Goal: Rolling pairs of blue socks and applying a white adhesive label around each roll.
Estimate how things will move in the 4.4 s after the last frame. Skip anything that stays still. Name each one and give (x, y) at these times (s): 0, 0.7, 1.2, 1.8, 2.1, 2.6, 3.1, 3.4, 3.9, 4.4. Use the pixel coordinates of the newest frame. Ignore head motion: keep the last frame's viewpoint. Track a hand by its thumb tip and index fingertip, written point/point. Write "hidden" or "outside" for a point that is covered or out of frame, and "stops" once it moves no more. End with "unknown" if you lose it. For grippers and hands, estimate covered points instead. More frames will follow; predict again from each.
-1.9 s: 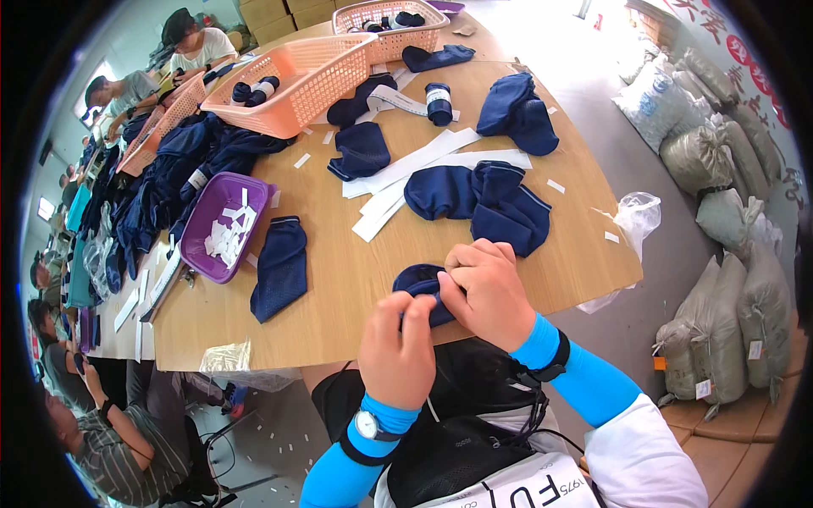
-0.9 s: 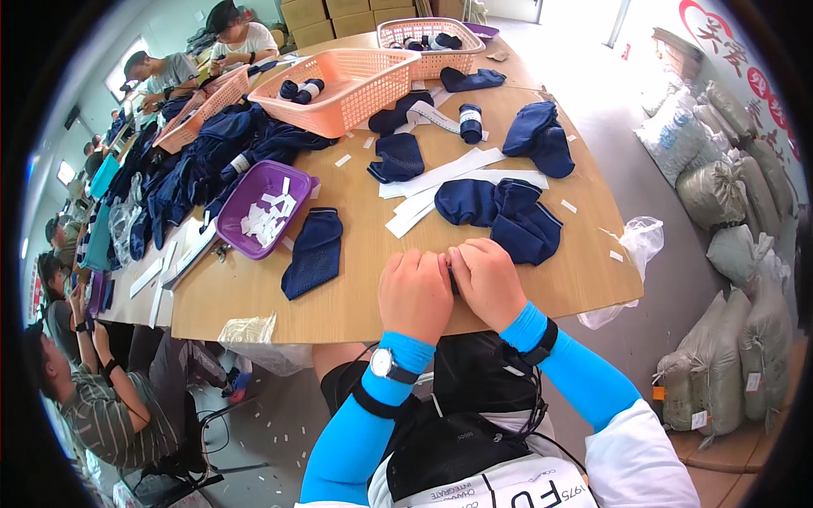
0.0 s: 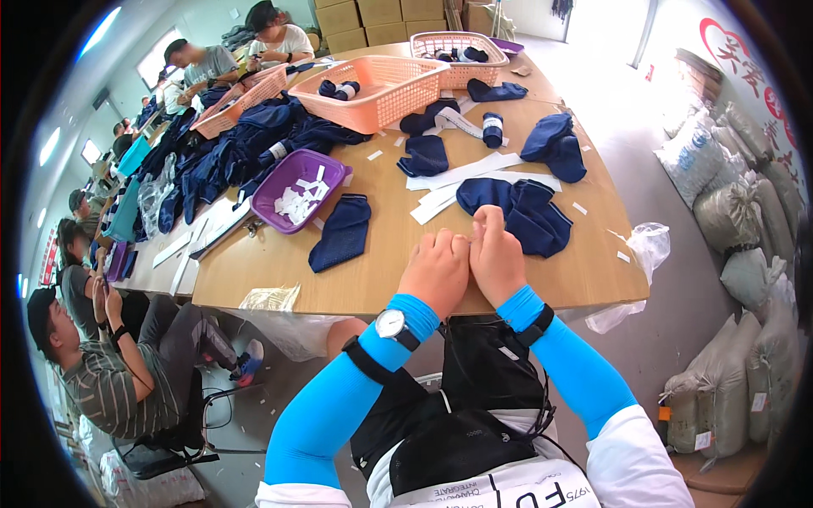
rolled pair of navy socks: (461, 280) (449, 318) (434, 354) (434, 351) (450, 350) (466, 314) (480, 310) (517, 268) (515, 266) (525, 261)
white adhesive label: hidden hidden hidden hidden hidden hidden hidden (442, 199) (442, 235) (445, 254)
stack of white label strips: (438, 203) (438, 203) (438, 203) (438, 203) (438, 203) (438, 203) (438, 203) (445, 197) (443, 233) (445, 253)
left hand: (458, 266)/(457, 243) (450, 338)/(435, 298) (459, 370)/(442, 335) (454, 385)/(447, 330) (458, 393)/(462, 347) (469, 340)/(449, 296) (475, 328)/(468, 293) (435, 264)/(430, 217) (444, 315)/(441, 268) (432, 332)/(437, 303)
right hand: (473, 225)/(481, 217) (462, 327)/(472, 283) (442, 378)/(447, 353) (428, 387)/(424, 357) (440, 387)/(482, 347) (469, 336)/(507, 292) (486, 331)/(474, 292) (523, 284)/(506, 257) (525, 280)/(506, 255) (535, 275)/(513, 250)

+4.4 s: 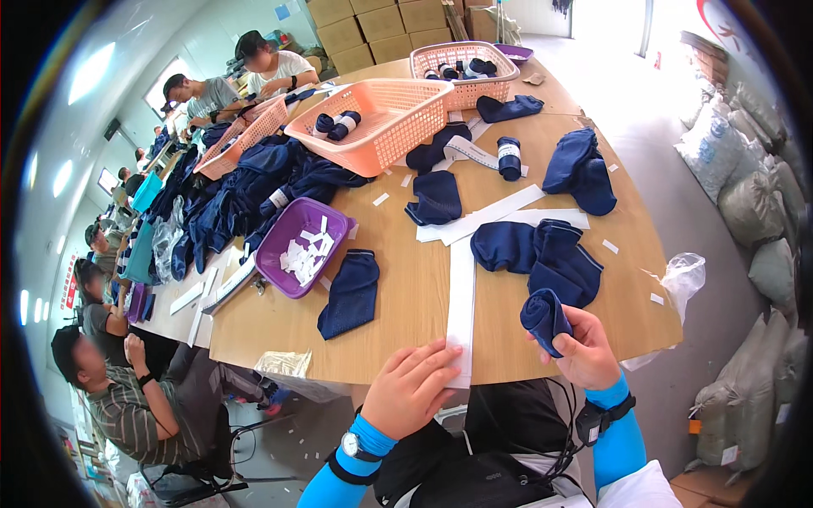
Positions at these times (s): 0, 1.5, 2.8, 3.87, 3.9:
rolled pair of navy socks: (547, 321) (503, 346) (432, 385) (435, 379) (435, 379)
white adhesive label: (461, 311) (465, 430) (446, 408) (457, 391) (456, 390)
stack of white label strips: (461, 311) (439, 315) stops
left hand: (450, 393)/(453, 366) (443, 419)/(441, 423) (449, 402)/(410, 355) (458, 394)/(432, 359) (457, 395)/(432, 359)
right hand: (558, 340)/(536, 305) (510, 364)/(498, 319) (459, 409)/(431, 361) (459, 387)/(441, 362) (459, 386)/(441, 361)

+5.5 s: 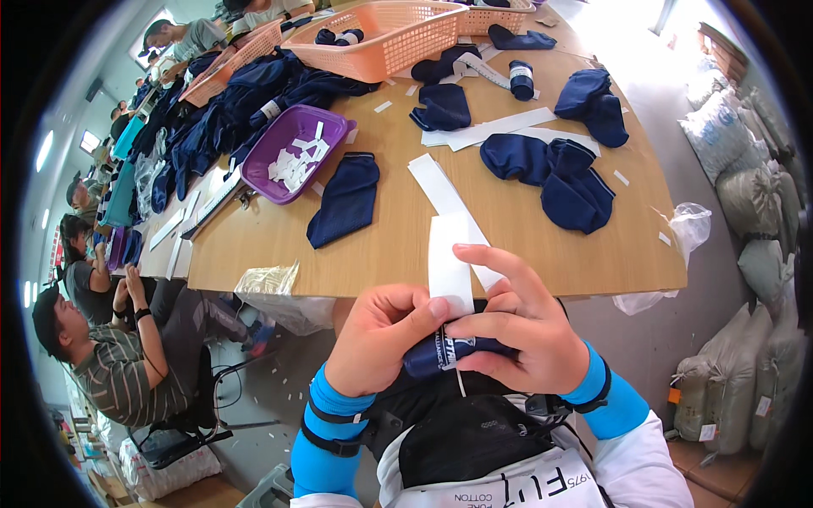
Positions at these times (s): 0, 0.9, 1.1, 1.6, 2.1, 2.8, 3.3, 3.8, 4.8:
rolled pair of navy socks: (455, 351) (469, 331) (473, 333) (472, 328) (470, 333) (489, 349) (491, 351) (488, 367) (490, 381)
white adhesive label: (448, 268) (468, 363) (467, 367) (463, 357) (460, 350) (479, 352) (483, 354) (476, 369) (484, 382)
left hand: (436, 315)/(450, 316) (466, 339)/(465, 317) (466, 339)/(473, 323) (469, 340)/(472, 325) (461, 344)/(472, 317) (490, 386)/(482, 356) (491, 387)/(495, 353) (485, 390)/(482, 362) (489, 406)/(479, 382)
right hand: (462, 361)/(455, 333) (470, 354)/(473, 302) (471, 350)/(480, 304) (464, 342)/(476, 303) (468, 361)/(482, 302) (471, 393)/(493, 328) (471, 393)/(489, 328) (476, 428)/(482, 339) (475, 424)/(476, 357)

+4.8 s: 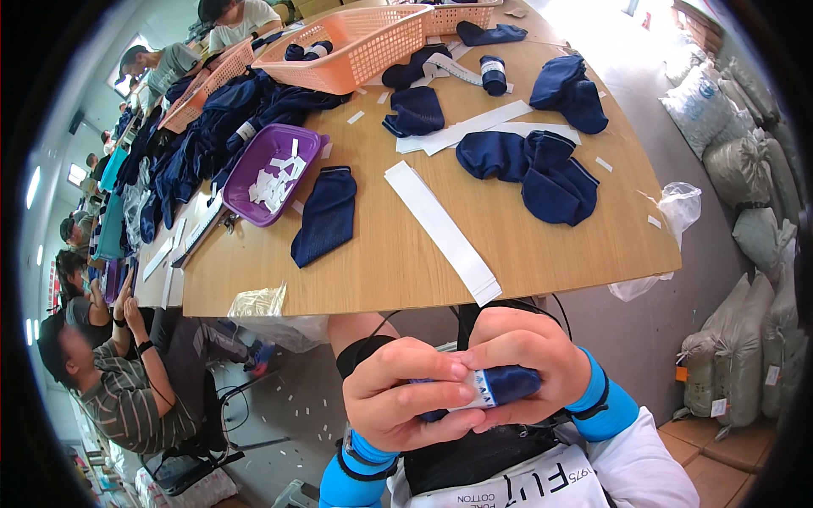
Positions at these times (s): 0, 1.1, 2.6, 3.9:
rolled pair of navy socks: (480, 389) (410, 414) (438, 304) (572, 212)
white adhesive label: (474, 390) (408, 413) (430, 298) (577, 215)
left hand: (482, 413)/(468, 392) (472, 367)/(466, 340) (477, 327)/(475, 307) (342, 211)/(353, 207)
right hand: (471, 432)/(462, 367) (473, 365)/(490, 325) (487, 291)/(501, 259) (576, 210)/(566, 201)

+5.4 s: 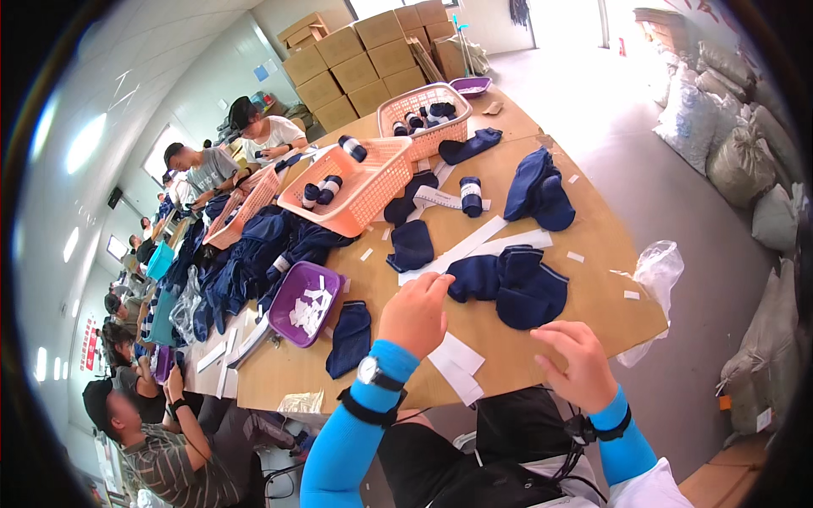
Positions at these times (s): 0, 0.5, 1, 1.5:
navy ankle sock: (474, 277) (475, 275) (441, 358) (463, 401)
navy ankle sock: (530, 290) (534, 283) (536, 298) (507, 327)
left hand: (451, 313)/(451, 279) (459, 274)/(453, 269) (446, 370)/(433, 332) (448, 387)/(443, 362)
right hand: (542, 364)/(535, 346) (517, 343)/(517, 316) (492, 407)/(467, 387) (467, 390)/(453, 347)

